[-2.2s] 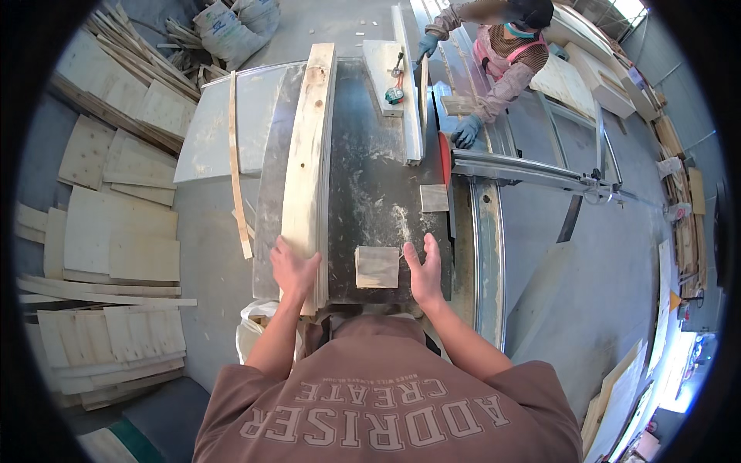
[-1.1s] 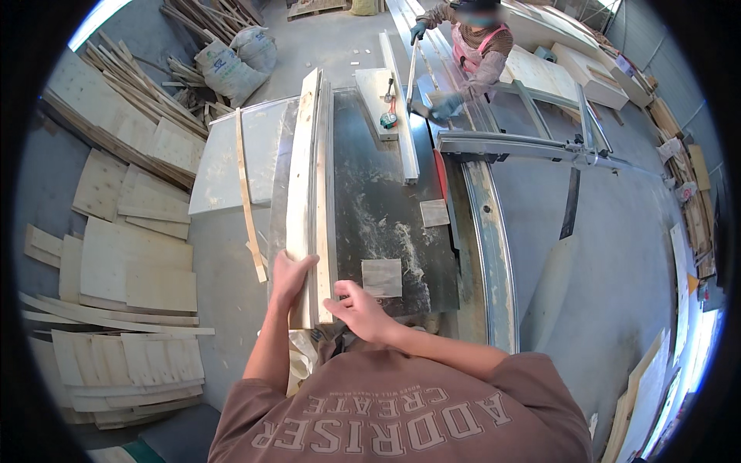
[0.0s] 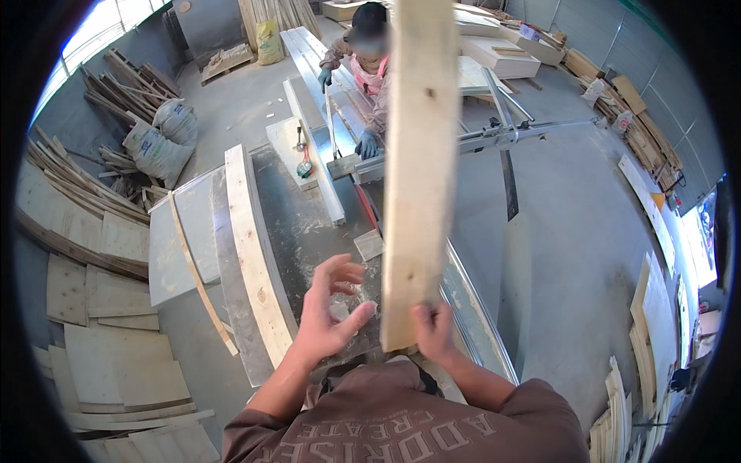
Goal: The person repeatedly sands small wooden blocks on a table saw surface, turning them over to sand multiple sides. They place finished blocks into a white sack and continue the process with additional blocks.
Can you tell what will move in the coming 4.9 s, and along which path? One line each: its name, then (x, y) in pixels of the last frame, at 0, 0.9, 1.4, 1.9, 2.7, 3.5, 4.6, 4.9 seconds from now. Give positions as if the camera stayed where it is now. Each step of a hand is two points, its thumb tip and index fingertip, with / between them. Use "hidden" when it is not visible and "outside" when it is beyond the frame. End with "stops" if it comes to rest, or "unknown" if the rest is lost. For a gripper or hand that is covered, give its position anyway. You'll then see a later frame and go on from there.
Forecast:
long pale wooden planks: (419, 162) (466, 149) (477, 154) (479, 148) (469, 148) stops
small square wooden block: hidden hidden hidden hidden (350, 175) (350, 175) (367, 259) (343, 262)
left hand: (369, 302)/(347, 258) (310, 329)/(304, 323) (306, 338)/(302, 333) (311, 334)/(308, 330) (317, 325)/(308, 318) (302, 334)/(287, 327) (311, 328)/(298, 321) (312, 333)/(303, 327)
right hand: (411, 307)/(412, 306) (475, 183)/(470, 197) (502, 208)/(504, 219) (501, 205)/(503, 210) (409, 251)/(415, 244) (368, 263)/(362, 250) (385, 269)/(370, 248) (361, 281)/(349, 243)

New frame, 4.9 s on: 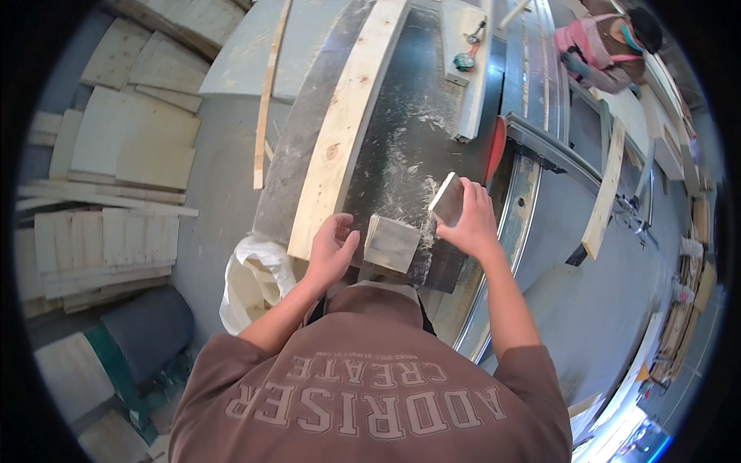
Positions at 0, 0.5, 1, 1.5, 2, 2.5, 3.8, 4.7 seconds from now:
small square wooden block: (448, 200) (378, 244) (391, 236) (218, 321) (232, 330) hidden hidden hidden
white woven sack: (257, 284) (252, 296) (263, 285) (260, 286) (257, 294) (236, 289) (235, 278) (235, 278)
left hand: (356, 234)/(351, 220) (260, 266)/(245, 267) (271, 297)/(269, 286) (243, 272)/(244, 263) (223, 273)/(219, 277) (180, 273)/(171, 278) (367, 214)/(369, 209) (376, 222)/(376, 215)
right hand: (442, 224)/(462, 181) (394, 257)/(392, 211) (394, 256)/(402, 205) (253, 334)/(255, 285) (253, 328)/(267, 318) (304, 262)/(307, 247) (439, 216)/(410, 213) (442, 231)/(402, 219)

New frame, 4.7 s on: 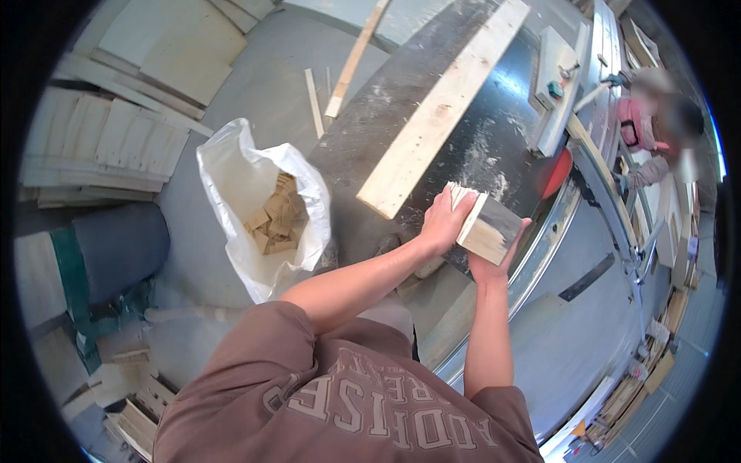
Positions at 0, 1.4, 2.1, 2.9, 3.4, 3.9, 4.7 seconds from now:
white woven sack: (265, 212) (286, 223) (269, 225) (262, 197) (244, 184) stops
small square wooden block: hidden hidden hidden (538, 183) (538, 183) (526, 226) (510, 208)
left hand: (471, 195)/(455, 190) (255, 216)/(212, 208) (190, 194)/(193, 200) (155, 221)/(160, 225) (389, 227)/(382, 206) (444, 236)/(443, 225) (491, 205)/(482, 213)
right hand: (527, 224)/(489, 201) (321, 224)/(339, 209) (309, 213)/(317, 227) (336, 191)/(343, 206) (477, 256)/(486, 255) (502, 236)/(520, 212) (464, 230)/(496, 193)

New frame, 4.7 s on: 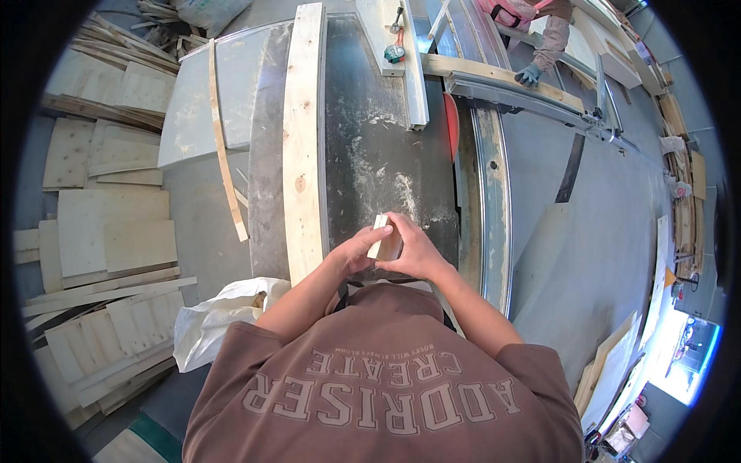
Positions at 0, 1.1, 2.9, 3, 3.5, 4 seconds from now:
small square wooden block: hidden hidden (435, 184) (437, 186) (384, 238) (387, 240)
left hand: (390, 226)/(398, 229) (377, 240)/(371, 242) (375, 252)/(370, 254) (371, 254)/(366, 256) (371, 250)/(373, 247) (377, 260)/(366, 234)
right hand: (380, 264)/(387, 213) (381, 251)/(384, 221) (441, 183)/(433, 166) (440, 190)/(434, 170) (389, 259)/(389, 222) (393, 260)/(407, 234)

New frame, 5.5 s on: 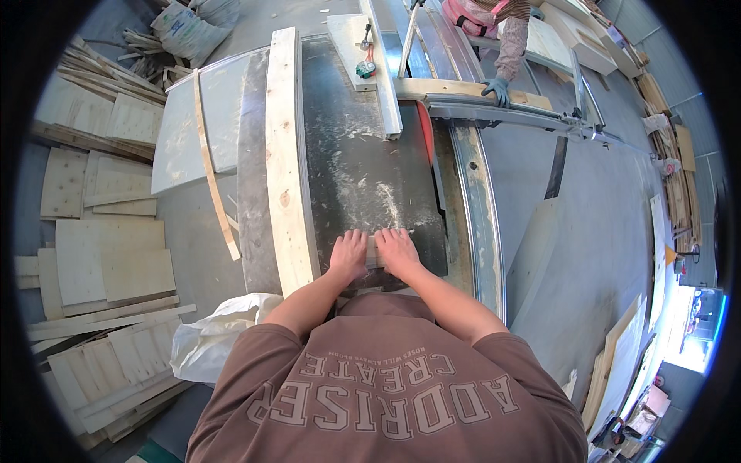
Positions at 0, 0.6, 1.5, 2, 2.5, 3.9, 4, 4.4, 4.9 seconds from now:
small square wooden block: hidden hidden hidden (422, 179) (422, 181) (374, 250) stops
left hand: (362, 267)/(362, 240) (362, 269)/(362, 241) (364, 269)/(362, 240) (364, 271)/(362, 234) (370, 267)/(345, 229) (372, 272)/(351, 244) (372, 272)/(350, 229) (364, 265)/(368, 238) (363, 260)/(367, 242)
right hand: (388, 263)/(380, 235) (388, 263)/(380, 236) (388, 263)/(381, 236) (382, 261)/(380, 232) (418, 187)/(409, 169) (379, 270)/(396, 235) (384, 271)/(391, 227) (391, 260)/(381, 238) (391, 258)/(382, 238)

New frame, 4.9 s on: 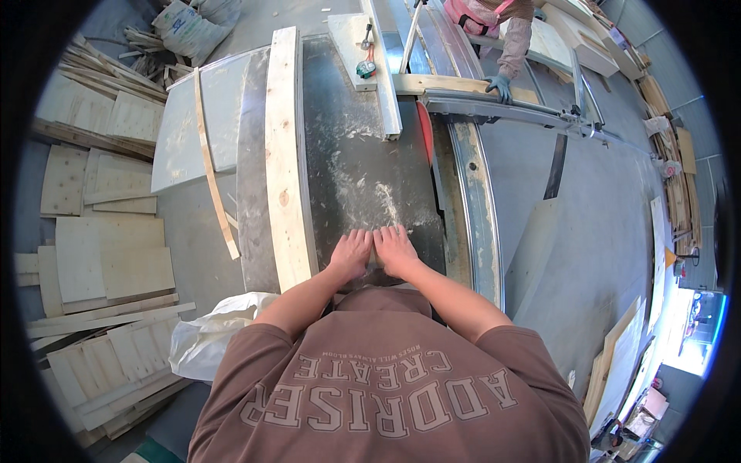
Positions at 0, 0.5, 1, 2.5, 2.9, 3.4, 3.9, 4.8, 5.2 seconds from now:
small square wooden block: hidden hidden (415, 151) (364, 249) (375, 248) (373, 245) (372, 249) stops
left hand: (362, 260)/(365, 241) (361, 258)/(365, 241) (366, 272)/(366, 248) (351, 260)/(347, 244) (363, 257)/(357, 243) (370, 269)/(366, 226) (364, 268)/(367, 236) (364, 268)/(365, 237) (370, 269)/(363, 226)
right hand: (389, 258)/(381, 238) (389, 259)/(381, 239) (372, 261)/(376, 247) (375, 265)/(360, 231) (374, 254)/(393, 233) (385, 271)/(381, 225) (386, 259)/(377, 232) (386, 259)/(377, 229) (387, 226)/(388, 207)

